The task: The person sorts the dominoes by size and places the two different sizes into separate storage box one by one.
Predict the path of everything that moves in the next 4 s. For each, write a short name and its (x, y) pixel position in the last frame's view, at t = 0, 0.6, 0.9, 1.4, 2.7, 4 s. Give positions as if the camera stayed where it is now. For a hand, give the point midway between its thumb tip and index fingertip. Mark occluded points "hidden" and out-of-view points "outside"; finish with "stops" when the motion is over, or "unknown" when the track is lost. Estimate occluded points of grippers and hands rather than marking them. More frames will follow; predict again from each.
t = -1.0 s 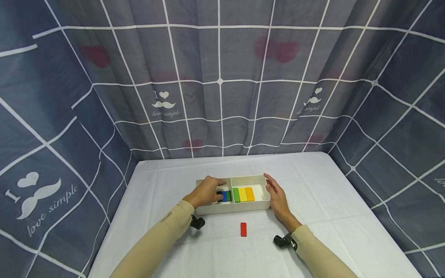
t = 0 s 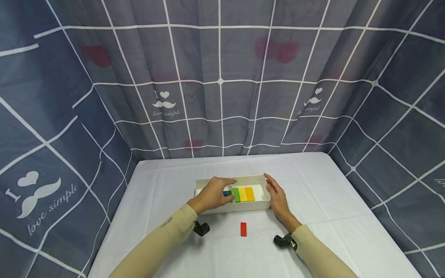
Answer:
left hand: (234, 191) (241, 199) (244, 204) (245, 211) (244, 226) (245, 231)

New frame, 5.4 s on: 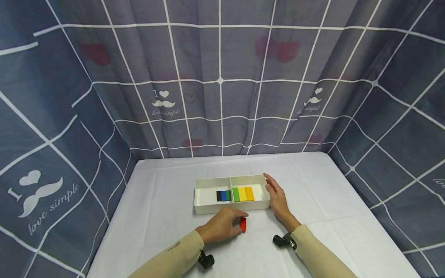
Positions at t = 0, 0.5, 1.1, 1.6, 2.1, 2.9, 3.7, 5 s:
red domino: (243, 225) (243, 219) (241, 212) (236, 204) (225, 192) hidden (214, 194) (215, 196)
left hand: (244, 226) (244, 221) (242, 213) (236, 205) (225, 194) unknown

